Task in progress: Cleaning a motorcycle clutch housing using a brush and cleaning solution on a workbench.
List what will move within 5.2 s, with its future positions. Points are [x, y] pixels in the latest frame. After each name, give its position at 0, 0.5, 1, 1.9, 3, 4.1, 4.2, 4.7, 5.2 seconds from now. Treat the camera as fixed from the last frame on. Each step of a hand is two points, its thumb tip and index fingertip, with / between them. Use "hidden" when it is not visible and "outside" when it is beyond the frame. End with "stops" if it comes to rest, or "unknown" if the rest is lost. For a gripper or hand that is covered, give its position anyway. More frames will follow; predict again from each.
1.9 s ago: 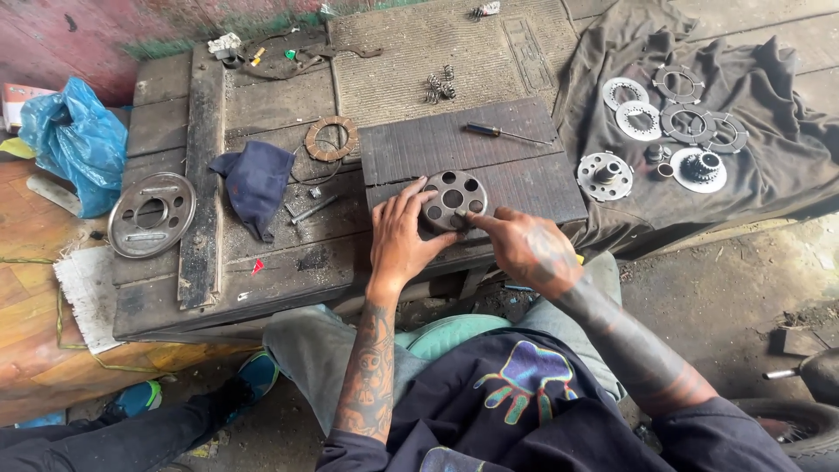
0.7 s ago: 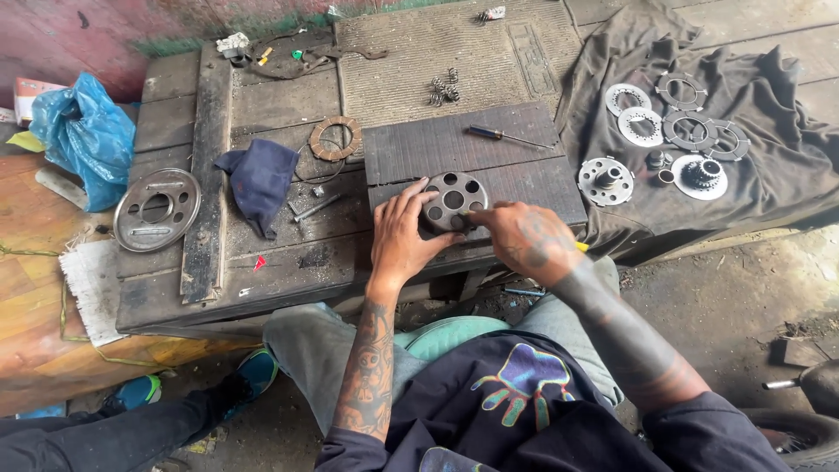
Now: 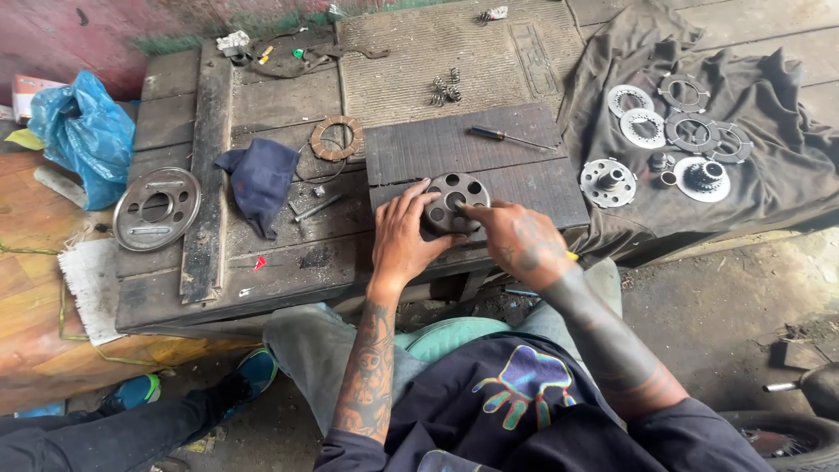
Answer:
right hand: [489, 220]/[466, 221] [484, 219]/[462, 218] [488, 220]/[463, 212] [526, 242]/[515, 207] [508, 228]/[493, 208] [508, 244]/[476, 222] [522, 229]/[495, 204] [521, 234]/[493, 207] [519, 239]/[488, 208]

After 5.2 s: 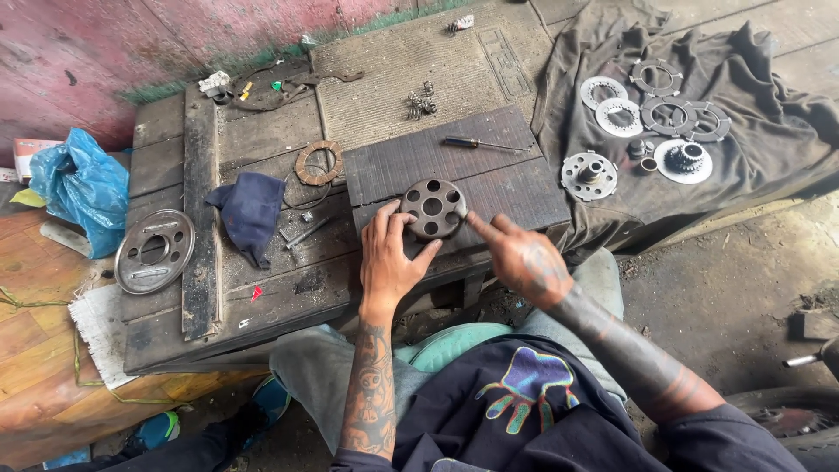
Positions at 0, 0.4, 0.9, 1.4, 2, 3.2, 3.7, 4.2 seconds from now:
right hand: [501, 243]/[467, 216] [499, 248]/[470, 222] [493, 242]/[464, 227] [489, 248]/[456, 227] [488, 238]/[463, 220] [490, 228]/[464, 211] [482, 239]/[454, 214] [479, 230]/[454, 222]

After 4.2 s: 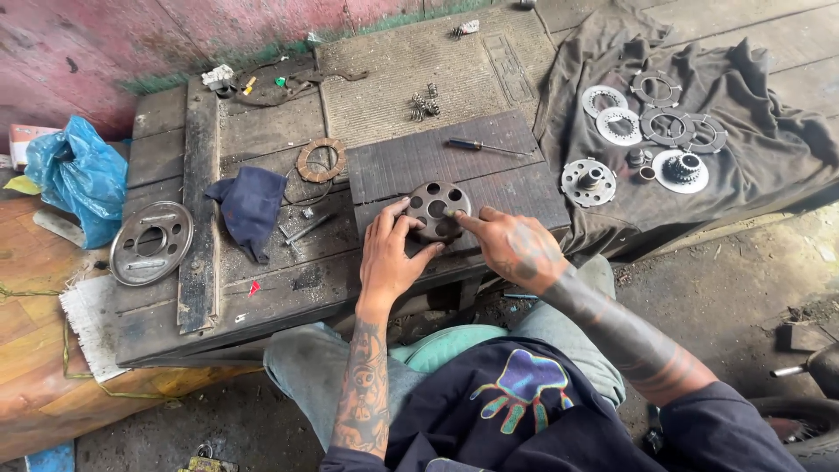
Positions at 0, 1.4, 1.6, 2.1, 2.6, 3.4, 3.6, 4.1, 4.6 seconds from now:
small yellow-handled brush: [497, 236] [504, 226] [509, 227] [516, 238] [522, 252] [519, 252] [516, 251] [506, 239] [506, 235]
right hand: [481, 231]/[457, 223] [490, 215]/[470, 208] [493, 223]/[474, 212] [496, 229]/[478, 221] [496, 246]/[475, 239] [493, 243]/[470, 240] [490, 240]/[468, 240] [484, 233]/[465, 231] [484, 232]/[462, 229]

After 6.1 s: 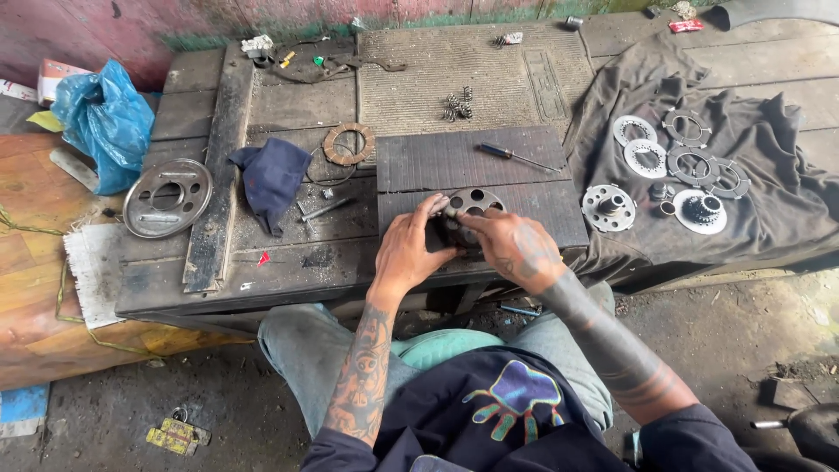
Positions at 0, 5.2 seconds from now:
round metal clutch housing with holes: [473, 216] [457, 227]
small yellow-handled brush: [506, 237] [512, 205]
right hand: [479, 233]/[463, 221] [483, 205]/[487, 202]

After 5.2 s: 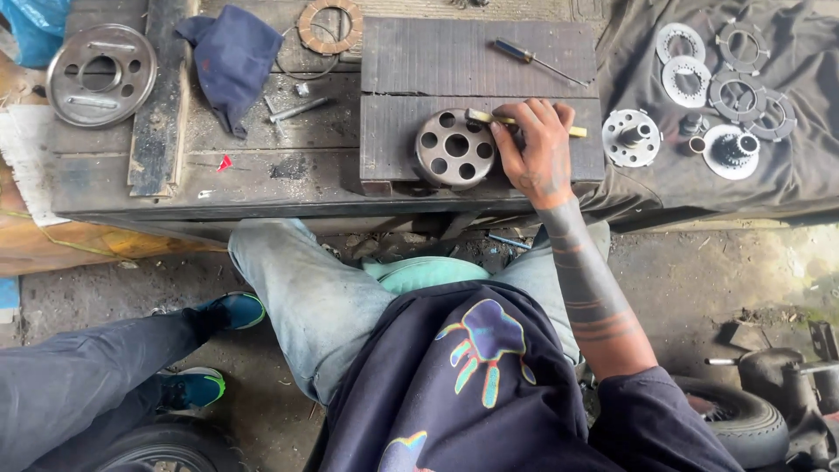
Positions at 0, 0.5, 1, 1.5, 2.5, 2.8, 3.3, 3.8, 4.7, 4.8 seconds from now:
small yellow-handled brush: [526, 125] [529, 126] [540, 108] [522, 97] [527, 127] [552, 127] [551, 126] [532, 141] [536, 113] [531, 115]
right hand: [491, 121]/[495, 119] [491, 125]/[495, 118] [500, 115]/[501, 108] [479, 119]/[480, 111] [479, 145]/[479, 139] [505, 135]/[507, 131] [503, 138]/[504, 131] [490, 148]/[490, 142] [493, 122]/[491, 114] [487, 129]/[486, 122]

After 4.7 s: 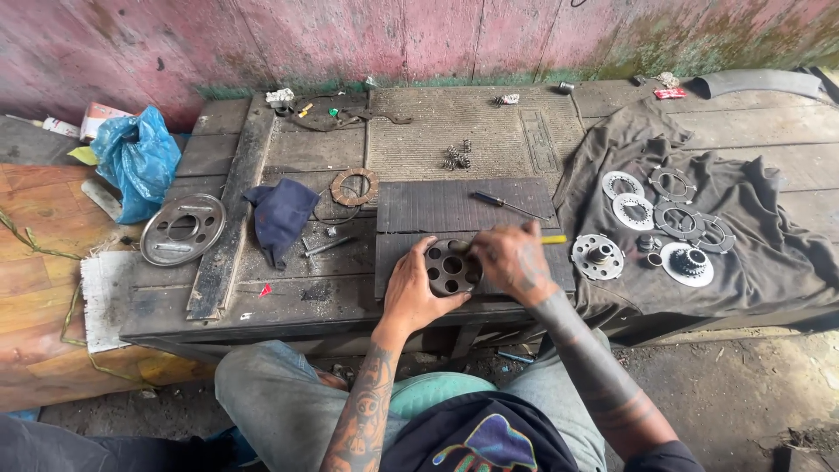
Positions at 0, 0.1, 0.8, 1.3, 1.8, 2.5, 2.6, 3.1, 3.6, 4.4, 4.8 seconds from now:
round metal clutch housing with holes: [452, 266] [452, 264] [449, 264] [450, 262] [443, 262] [437, 267] [442, 260] [442, 266] [438, 261] [434, 270] [439, 257]
small yellow-handled brush: [510, 243] [507, 245] [490, 245] [499, 226] [486, 232] [465, 240] [483, 222] [506, 264] [478, 241] [461, 243] [494, 238]
left hand: [465, 301]/[431, 239] [465, 301]/[432, 239] [464, 296]/[428, 234] [463, 297]/[425, 240] [459, 296]/[417, 234] [455, 291]/[403, 218] [455, 292]/[404, 220] [441, 299]/[405, 226] [454, 290]/[414, 256] [454, 289]/[414, 257] [431, 278]/[409, 243]
right hand: [478, 251]/[476, 245] [475, 256]/[473, 251] [460, 256]/[460, 251] [462, 243]/[460, 236] [453, 243]/[452, 239] [441, 252]/[438, 247] [451, 236]/[449, 231] [475, 256]/[476, 255] [447, 243]/[444, 238] [432, 244]/[429, 238] [471, 227]/[469, 220]

